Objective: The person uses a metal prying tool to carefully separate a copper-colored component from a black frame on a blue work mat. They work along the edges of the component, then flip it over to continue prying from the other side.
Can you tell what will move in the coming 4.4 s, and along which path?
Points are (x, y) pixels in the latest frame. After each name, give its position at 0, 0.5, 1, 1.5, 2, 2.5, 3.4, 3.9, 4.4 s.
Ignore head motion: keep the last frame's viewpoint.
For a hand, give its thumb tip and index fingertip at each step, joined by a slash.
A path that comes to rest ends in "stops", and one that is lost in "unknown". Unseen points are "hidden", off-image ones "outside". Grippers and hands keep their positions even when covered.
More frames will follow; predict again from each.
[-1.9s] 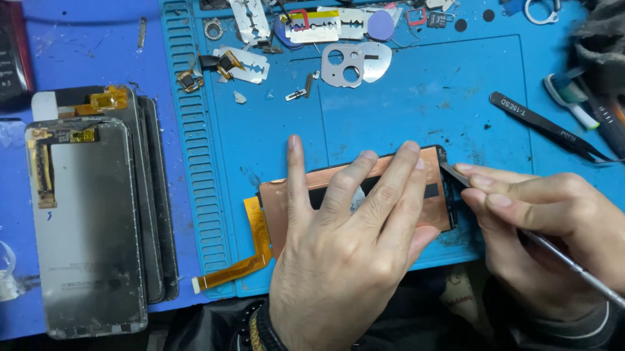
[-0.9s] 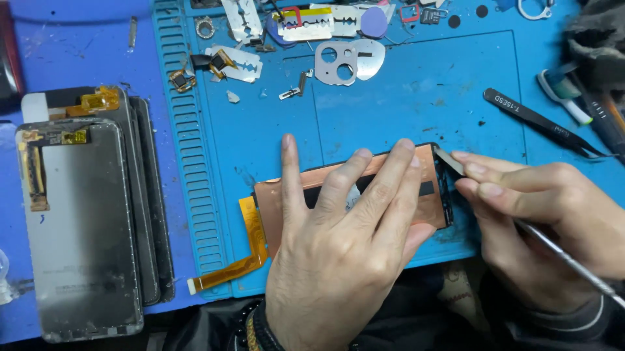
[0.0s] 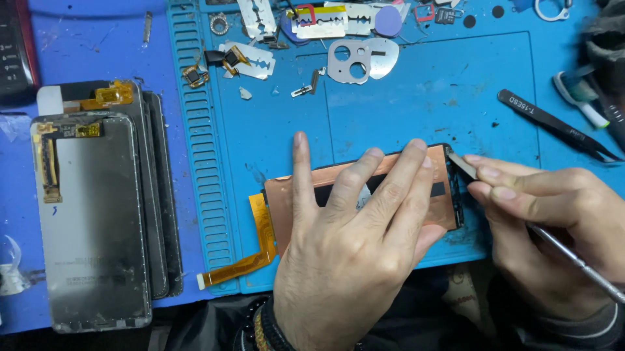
right hand: (477, 186)/(504, 198) (483, 184)/(495, 206) (474, 187)/(508, 206) (481, 179)/(509, 194) (472, 200)/(458, 174) (473, 188)/(464, 185) (475, 200)/(460, 178) (471, 185)/(476, 186) (471, 188)/(473, 195)

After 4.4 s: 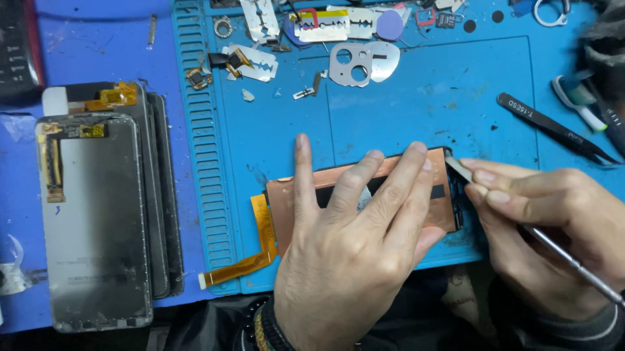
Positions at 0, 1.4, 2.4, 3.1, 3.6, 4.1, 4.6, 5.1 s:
metal prying tool: (541, 236) (544, 240) (546, 246) (545, 248) (543, 243) (586, 232) (603, 249) outside
copper-backed phone display with orange flex cable: (364, 201) (366, 203) (367, 205) (370, 204) (368, 204) (375, 205) (375, 212) (375, 212)
left hand: (445, 227)/(431, 168) (445, 229)/(436, 165) (444, 230)/(437, 170) (450, 231)/(438, 173) (446, 232)/(440, 167) (451, 228)/(440, 168) (441, 213)/(470, 149) (514, 269)/(491, 267)
right hand: (472, 190)/(475, 197) (477, 202)/(481, 200) (470, 200)/(494, 214) (473, 211)/(485, 202) (466, 199)/(485, 191) (511, 184)/(549, 202) (516, 202)/(557, 218) (608, 268)/outside

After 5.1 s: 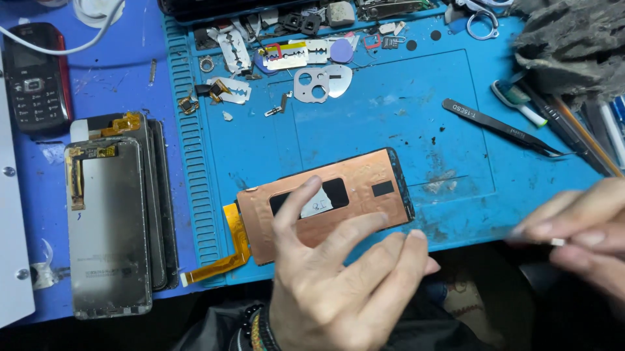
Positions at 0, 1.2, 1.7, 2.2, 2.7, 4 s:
metal prying tool: (581, 246) (466, 217) (473, 219) (479, 220) (477, 222) (473, 236)
left hand: (441, 242)/(420, 242) (404, 223)/(362, 155) (404, 225)/(364, 156) stops
right hand: (563, 248)/(578, 233) (405, 187)/(417, 180) (411, 183)/(429, 194) (417, 181)/(435, 197) (413, 186)/(433, 196) (410, 200)/(426, 195)

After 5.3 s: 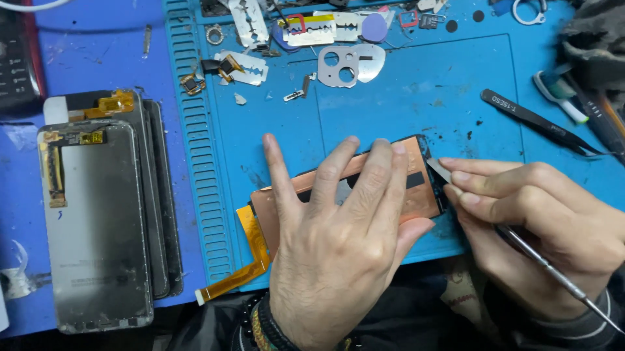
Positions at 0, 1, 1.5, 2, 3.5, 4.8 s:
metal prying tool: (522, 245) (524, 254) (522, 245) (518, 245) (525, 255) (527, 273)
right hand: (444, 199)/(464, 207) (443, 212)/(467, 213) (469, 227)/(455, 207) (465, 222)/(455, 209) (483, 246)/(453, 214) (484, 276)/(456, 232)

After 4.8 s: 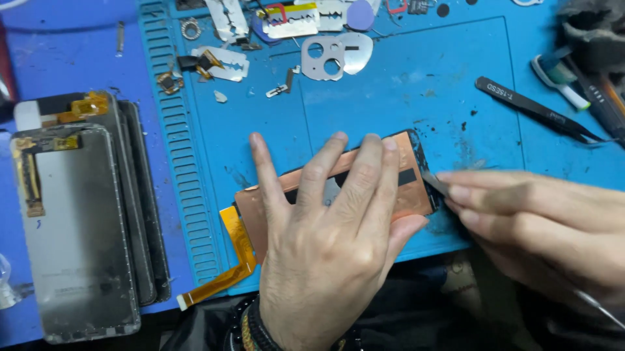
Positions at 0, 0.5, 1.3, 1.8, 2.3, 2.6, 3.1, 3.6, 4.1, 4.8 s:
metal prying tool: (527, 255) (521, 270) (529, 268) (533, 275) (533, 284) (524, 279) (523, 281) (519, 283) (531, 290) (536, 304)
right hand: (483, 260)/(454, 217) (445, 228)/(457, 224) (459, 237)/(474, 232) (459, 237)/(480, 241) (480, 289)/(462, 242) (482, 272)/(461, 236) (481, 280)/(454, 233) (481, 282)/(455, 230) (482, 289)/(460, 240) (468, 281)/(465, 256)

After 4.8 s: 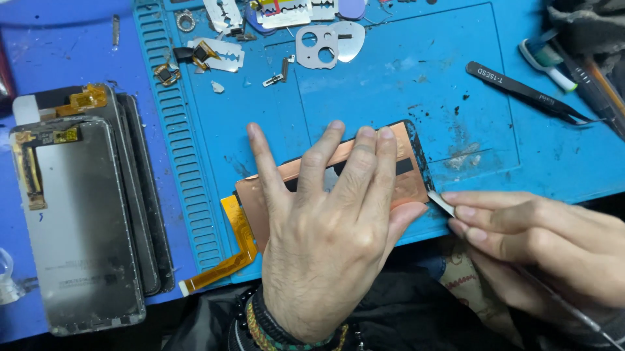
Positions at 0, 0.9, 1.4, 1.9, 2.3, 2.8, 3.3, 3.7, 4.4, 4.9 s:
metal prying tool: (527, 273) (529, 272) (529, 267) (527, 273) (524, 283) (542, 279) (559, 130) (529, 98) (521, 89) (506, 102)
copper-backed phone display with orange flex cable: (335, 187) (335, 187) (334, 190) (335, 188) (335, 190) (336, 191) (338, 182) (338, 178) stops
left hand: (426, 201)/(386, 136) (430, 198)/(386, 135) (424, 205)/(383, 141) (427, 201)/(386, 139) (427, 202)/(384, 139) (428, 202)/(383, 139) (420, 193)/(388, 142) (416, 195)/(390, 137) (414, 189)/(388, 139) (413, 188)/(386, 141)
right hand: (463, 257)/(459, 232) (455, 247)/(464, 238) (451, 236)/(466, 229) (456, 242)/(464, 235) (461, 260)/(461, 240) (472, 243)/(487, 242) (525, 133)/(537, 116) (496, 96)/(534, 59) (489, 92)/(479, 108) (471, 115)/(498, 86)

